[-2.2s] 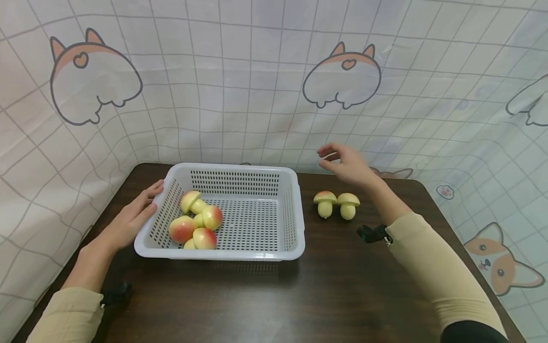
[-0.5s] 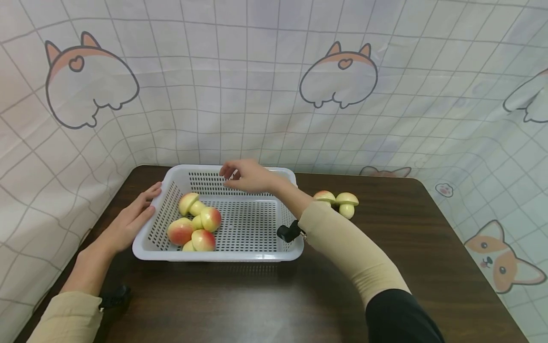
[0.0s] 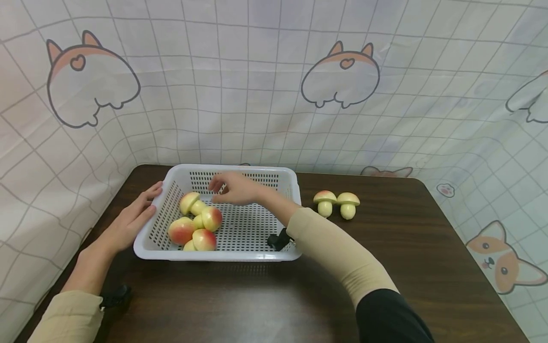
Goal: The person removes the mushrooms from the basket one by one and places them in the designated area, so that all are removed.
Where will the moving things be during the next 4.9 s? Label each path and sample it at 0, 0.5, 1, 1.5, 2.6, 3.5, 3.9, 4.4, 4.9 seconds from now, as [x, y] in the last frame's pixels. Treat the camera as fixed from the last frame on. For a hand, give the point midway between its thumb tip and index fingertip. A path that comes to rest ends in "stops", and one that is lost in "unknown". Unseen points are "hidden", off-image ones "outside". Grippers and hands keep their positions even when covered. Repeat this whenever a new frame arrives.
yellow and red toy mushroom: [209, 218] [209, 218] [209, 219] [217, 214] [226, 213] [230, 205] [234, 199] [245, 194] [265, 188]
right hand: [213, 195] [208, 205] [208, 212] [218, 207] [222, 208] [222, 203] [227, 196] [237, 191] [255, 184]

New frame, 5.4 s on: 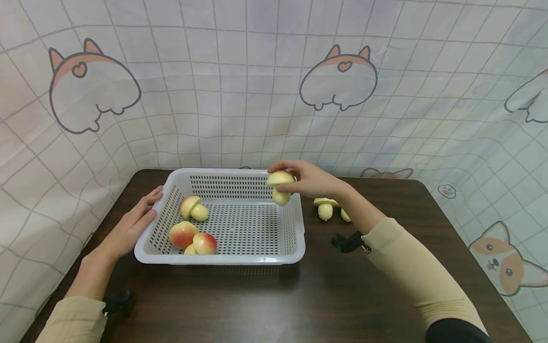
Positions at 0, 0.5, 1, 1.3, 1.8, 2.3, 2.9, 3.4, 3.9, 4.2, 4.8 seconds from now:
yellow and red toy mushroom: [281, 187] [302, 187] [322, 188] [331, 190] [350, 195] [364, 198] [372, 202] [374, 206] stops
right hand: [271, 181] [294, 182] [315, 183] [324, 184] [344, 188] [358, 191] [366, 194] [368, 198] [365, 200] stops

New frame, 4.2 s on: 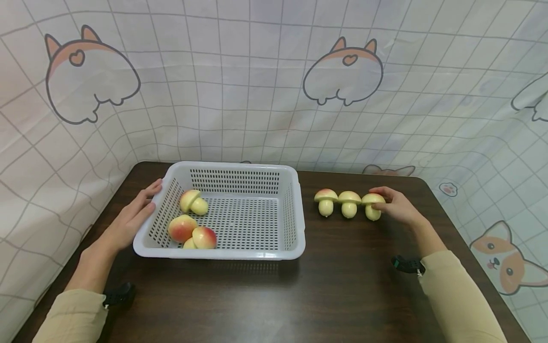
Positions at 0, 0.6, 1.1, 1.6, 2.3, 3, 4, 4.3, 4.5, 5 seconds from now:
right hand: [365, 197] [365, 197] [369, 197] [376, 199] [377, 188] [352, 170] [289, 166] [274, 169] [264, 172] [244, 181]

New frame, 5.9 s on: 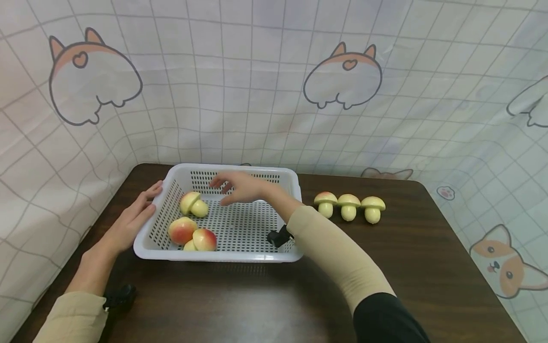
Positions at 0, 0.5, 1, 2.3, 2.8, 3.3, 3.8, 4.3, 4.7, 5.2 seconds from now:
yellow and red toy mushroom: [193, 204] [193, 204] [193, 204] [202, 213] [209, 213] [213, 210] [216, 199] [224, 196] [232, 196] [246, 198]
right hand: [218, 194] [209, 197] [201, 201] [201, 208] [204, 211] [208, 209] [209, 196] [217, 194] [224, 194] [237, 197]

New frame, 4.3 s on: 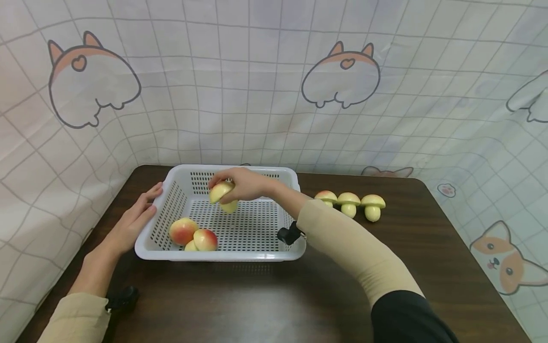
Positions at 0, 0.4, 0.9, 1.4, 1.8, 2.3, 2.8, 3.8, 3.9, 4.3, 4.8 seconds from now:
yellow and red toy mushroom: [223, 196] [231, 196] [245, 198] [262, 195] [279, 194] [297, 197] [312, 207] [333, 224] [334, 225] [335, 229] [333, 231]
right hand: [217, 195] [224, 195] [237, 197] [255, 193] [272, 190] [290, 193] [305, 201] [326, 216] [327, 217] [327, 220] [327, 222]

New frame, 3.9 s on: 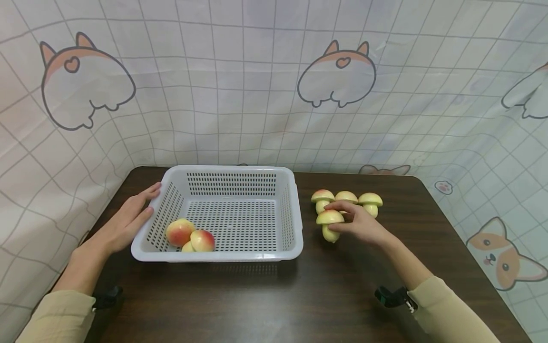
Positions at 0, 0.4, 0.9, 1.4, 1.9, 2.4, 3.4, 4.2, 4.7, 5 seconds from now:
right hand: [324, 216] [324, 220] [324, 221] [328, 221] [323, 222] [325, 218] [331, 206] [300, 187] [272, 192] [255, 200]

